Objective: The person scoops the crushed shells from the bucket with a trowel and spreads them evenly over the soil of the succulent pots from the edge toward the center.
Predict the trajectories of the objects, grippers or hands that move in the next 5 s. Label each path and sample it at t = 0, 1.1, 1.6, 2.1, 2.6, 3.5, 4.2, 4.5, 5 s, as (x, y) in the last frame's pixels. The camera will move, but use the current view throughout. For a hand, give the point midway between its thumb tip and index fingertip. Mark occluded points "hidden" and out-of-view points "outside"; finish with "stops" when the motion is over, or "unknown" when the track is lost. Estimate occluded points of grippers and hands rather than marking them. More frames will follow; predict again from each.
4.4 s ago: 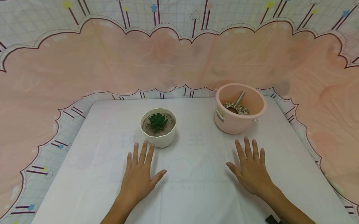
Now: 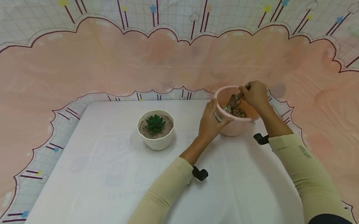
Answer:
small metal trowel: (236, 100) (234, 102) (231, 104) (230, 107) (232, 109) (232, 109) (233, 107) (235, 103) (239, 98)
right hand: (236, 92) (236, 92) (233, 94) (228, 99) (229, 100) (231, 101) (236, 96) (238, 93) (245, 90)

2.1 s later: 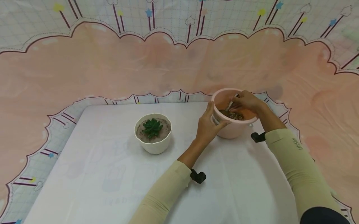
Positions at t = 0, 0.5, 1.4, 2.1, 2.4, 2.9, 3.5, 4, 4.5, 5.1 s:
small metal trowel: (227, 109) (229, 111) (230, 111) (230, 109) (232, 106) (236, 100) (242, 97) (246, 94) (245, 92) (229, 91)
right hand: (226, 101) (226, 102) (228, 103) (233, 98) (235, 95) (242, 92) (252, 91) (257, 91) (256, 89) (243, 86)

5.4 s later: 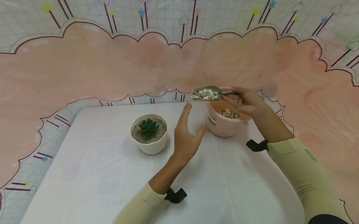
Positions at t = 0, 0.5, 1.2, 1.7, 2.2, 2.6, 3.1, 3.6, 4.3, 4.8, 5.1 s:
small metal trowel: (213, 94) (191, 104) (182, 112) (180, 115) (179, 114) (178, 115) (179, 114) (179, 113) stops
left hand: (193, 113) (159, 119) (142, 131) (140, 134) (140, 134) (140, 134) (140, 134) (140, 133) stops
right hand: (226, 88) (204, 96) (195, 103) (193, 105) (192, 103) (191, 103) (192, 102) (193, 100) stops

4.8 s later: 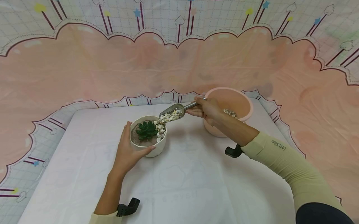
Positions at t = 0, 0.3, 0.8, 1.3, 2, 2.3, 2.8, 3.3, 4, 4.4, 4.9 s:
right hand: (190, 100) (190, 99) (189, 98) (189, 98) (190, 97) (189, 97) (187, 97) (186, 96) (185, 98) (182, 99) (188, 94)

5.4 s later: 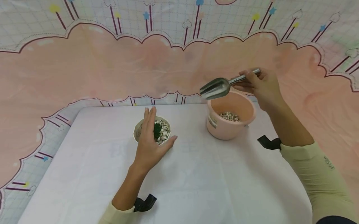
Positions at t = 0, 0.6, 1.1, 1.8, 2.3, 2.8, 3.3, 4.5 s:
small metal trowel: (222, 86) (225, 98) (219, 104) (224, 108) (230, 108) (236, 112) (237, 114) (226, 115)
left hand: (163, 123) (206, 116) (214, 113) stops
right hand: (236, 74) (222, 90) (211, 98) (218, 102) (224, 100) (231, 102) (233, 103) (226, 107)

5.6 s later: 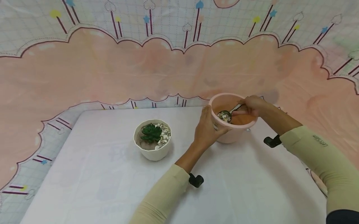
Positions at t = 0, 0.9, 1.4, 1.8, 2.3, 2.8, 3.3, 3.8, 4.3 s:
small metal trowel: (229, 114) (230, 108) (236, 105) (242, 101) (243, 102) (241, 100) (227, 97) (204, 99) (185, 105)
left hand: (216, 116) (215, 116) (216, 116) (216, 115) (216, 115) (215, 114) (208, 115) (186, 117) (159, 122)
right hand: (231, 104) (239, 98) (247, 98) (252, 100) (254, 100) (253, 98) (238, 93) (215, 93) (195, 96)

